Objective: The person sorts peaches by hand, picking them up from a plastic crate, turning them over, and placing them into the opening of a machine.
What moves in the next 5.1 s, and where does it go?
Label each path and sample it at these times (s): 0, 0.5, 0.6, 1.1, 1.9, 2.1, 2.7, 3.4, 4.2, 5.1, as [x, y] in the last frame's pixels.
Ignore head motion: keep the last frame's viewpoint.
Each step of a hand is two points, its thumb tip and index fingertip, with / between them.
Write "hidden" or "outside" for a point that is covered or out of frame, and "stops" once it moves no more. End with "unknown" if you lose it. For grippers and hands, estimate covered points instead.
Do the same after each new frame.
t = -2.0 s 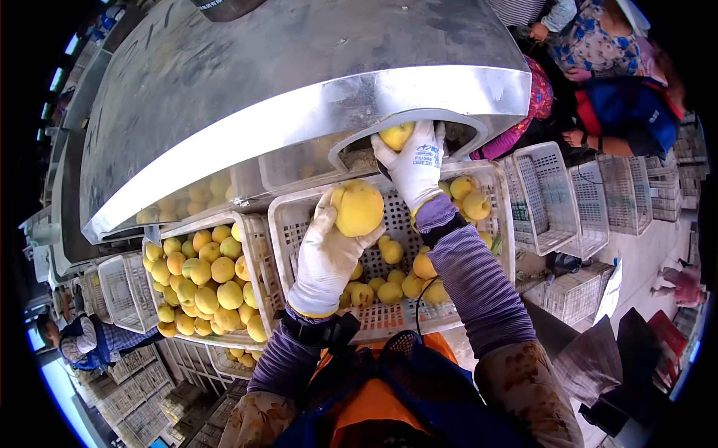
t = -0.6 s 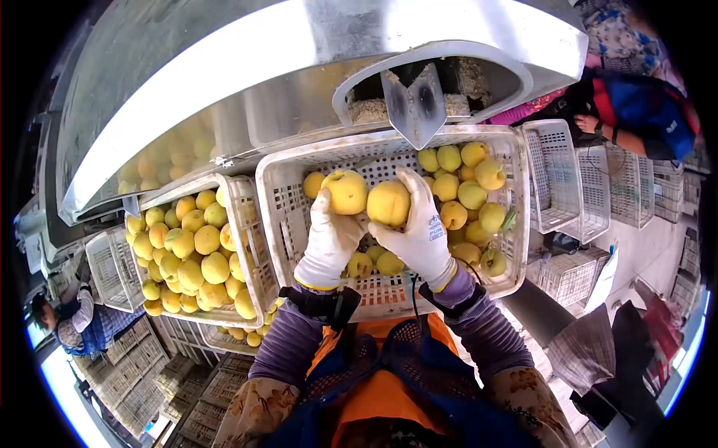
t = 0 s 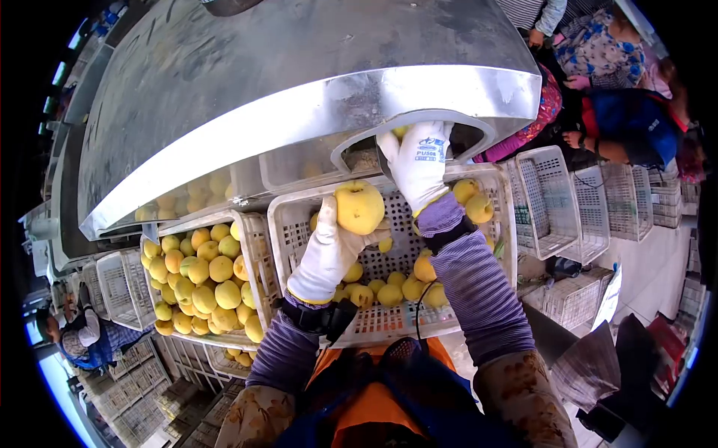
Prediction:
yellow peach: [359, 207] [400, 182] [402, 146] hidden hidden hidden hidden hidden hidden hidden
golden peach: hidden hidden hidden [439, 248] [403, 242] [410, 250] [402, 157] hidden hidden hidden
golden peach with brown spots: [425, 267] [425, 267] [425, 267] [421, 255] [340, 250] [355, 252] [346, 229] [397, 202] hidden hidden
left hand: [323, 201]/[366, 192] [332, 191]/[376, 176] [335, 207]/[355, 194] [421, 272]/[419, 249] [335, 253]/[344, 238] [342, 261]/[354, 215] [331, 243]/[342, 201] [335, 208]/[361, 172] [372, 235]/[365, 206] [303, 245]/[321, 240]
right hand: [378, 135]/[410, 112] [375, 195]/[414, 142] [380, 153]/[417, 121] [450, 251]/[445, 232] [399, 263]/[404, 224] [398, 285]/[417, 226] [385, 171]/[417, 136] [369, 219]/[416, 157] [395, 240]/[401, 226] [372, 257]/[386, 238]

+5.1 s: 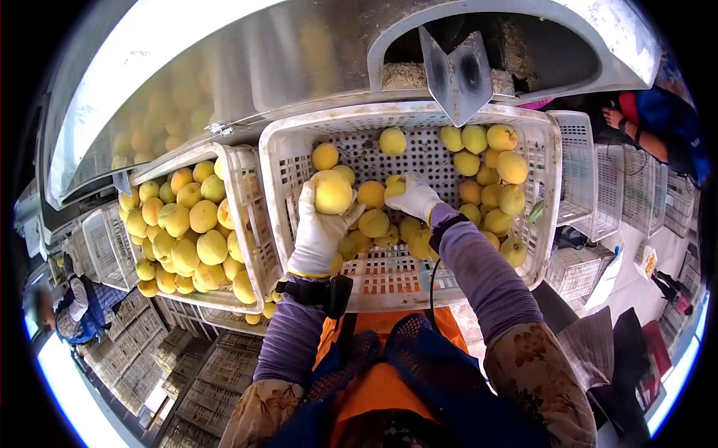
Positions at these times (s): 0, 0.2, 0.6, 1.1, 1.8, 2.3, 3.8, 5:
yellow peach: [332, 193] [348, 197] [378, 126] [412, 138] hidden hidden hidden hidden
yellow-green peach: [395, 190] [404, 197] [479, 90] hidden hidden hidden hidden hidden
yellow-green peach: [393, 141] [393, 141] [393, 141] [393, 141] [393, 141] [400, 140] [475, 40] hidden
pale yellow peach: [342, 176] hidden hidden hidden [343, 178] [351, 175] [390, 137] hidden
golden peach: [371, 194] [371, 194] [371, 194] [371, 194] [371, 194] [371, 194] [371, 194] [388, 173]
left hand: [305, 186]/[328, 179] [296, 189]/[367, 171] [289, 110]/[395, 93] [349, 125]/[397, 99] [349, 182]/[335, 167] [356, 186]/[345, 160] [421, 184]/[371, 99] [368, 221]/[359, 200]
right hand: [388, 202]/[404, 180] [403, 217]/[414, 170] [443, 108]/[503, 61] [454, 102]/[551, 53] [443, 16]/[469, 19] [390, 148]/[415, 135] [437, 39]/[503, 18] [376, 186]/[395, 164]

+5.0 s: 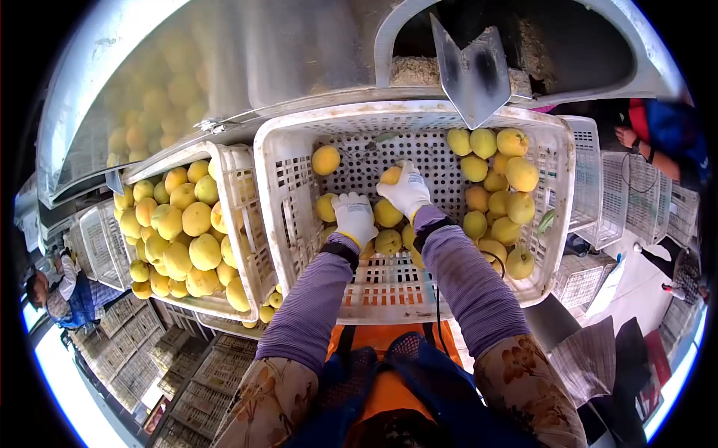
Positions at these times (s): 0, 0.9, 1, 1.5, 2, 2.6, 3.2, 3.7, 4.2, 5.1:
golden peach: [392, 177] [550, 17] hidden hidden hidden hidden hidden hidden hidden hidden
golden peach: hidden [431, 134] [427, 136] [478, 60] hidden hidden hidden hidden hidden hidden
yellow-green peach: [388, 212] [388, 212] [388, 212] [388, 212] [405, 180] [411, 184] [456, 50] hidden hidden hidden
orange-yellow peach: [325, 160] hidden hidden hidden [330, 156] [363, 168] [423, 131] [512, 110] hidden hidden
yellow peach: hidden hidden hidden hidden hidden hidden hidden hidden [430, 182] [477, 83]
left hand: [370, 227]/[360, 204] [459, 198]/[384, 80] [442, 184]/[373, 55] [380, 180]/[356, 102] [345, 167]/[325, 146] [361, 169]/[355, 153] [363, 126]/[381, 85] [373, 128]/[408, 110] [399, 217]/[388, 184] [372, 144]/[404, 133]
right hand: [379, 190]/[399, 167] [449, 24]/[486, 14] [506, 95]/[558, 8] [443, 61]/[513, 36] [390, 174]/[400, 150] [398, 216]/[443, 167] [436, 27]/[468, 25] [443, 125]/[535, 60] [500, 71]/[528, 67] [451, 96]/[514, 54]

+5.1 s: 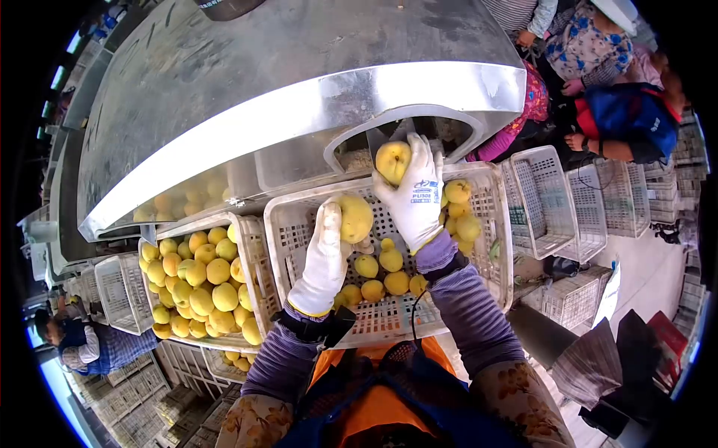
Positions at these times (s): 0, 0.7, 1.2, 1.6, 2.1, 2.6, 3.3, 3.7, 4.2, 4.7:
yellow-green peach: [353, 217] [387, 136] hidden hidden hidden hidden hidden hidden hidden hidden
yellow-green peach: hidden hidden hidden [395, 236] [391, 127] hidden hidden hidden hidden hidden
yellow peach: [366, 265] [366, 265] [366, 261] [361, 226] [354, 206] [384, 143] hidden hidden hidden hidden
yellow-green peach: [390, 259] [390, 259] [390, 259] [390, 259] [390, 259] [390, 259] [386, 246] [410, 170] hidden hidden
yellow peach: [325, 265] [325, 265] [325, 265] [325, 265] hidden hidden [346, 253] [354, 201] [356, 203] [397, 192]
left hand: [328, 210]/[352, 201] [336, 212]/[327, 197] [374, 273]/[367, 253] [338, 216]/[364, 212] [322, 195]/[350, 186] [325, 220]/[325, 213] [347, 245]/[343, 251] [326, 192]/[356, 183] [368, 227]/[338, 170] [369, 223]/[345, 166]
right hand: [378, 174]/[411, 137] [370, 135]/[404, 112] [412, 252]/[409, 239] [380, 255]/[399, 209] [365, 127]/[400, 114] [370, 149]/[408, 118] [373, 256]/[393, 236] [385, 183]/[433, 137] [372, 153]/[419, 111] [374, 212]/[402, 165]

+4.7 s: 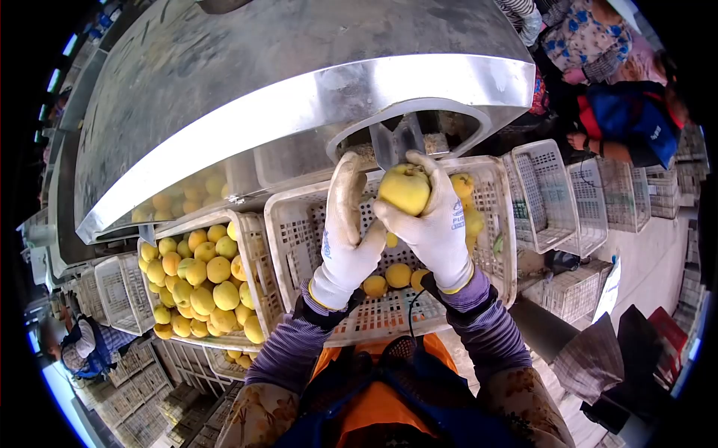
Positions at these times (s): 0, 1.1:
golden peach: [398, 274] [393, 222]
orange-yellow peach: [375, 286] [350, 218]
left hand: [373, 220]/[349, 162] [343, 218]/[350, 202]
right hand: [380, 209]/[407, 160] [378, 243]/[401, 190]

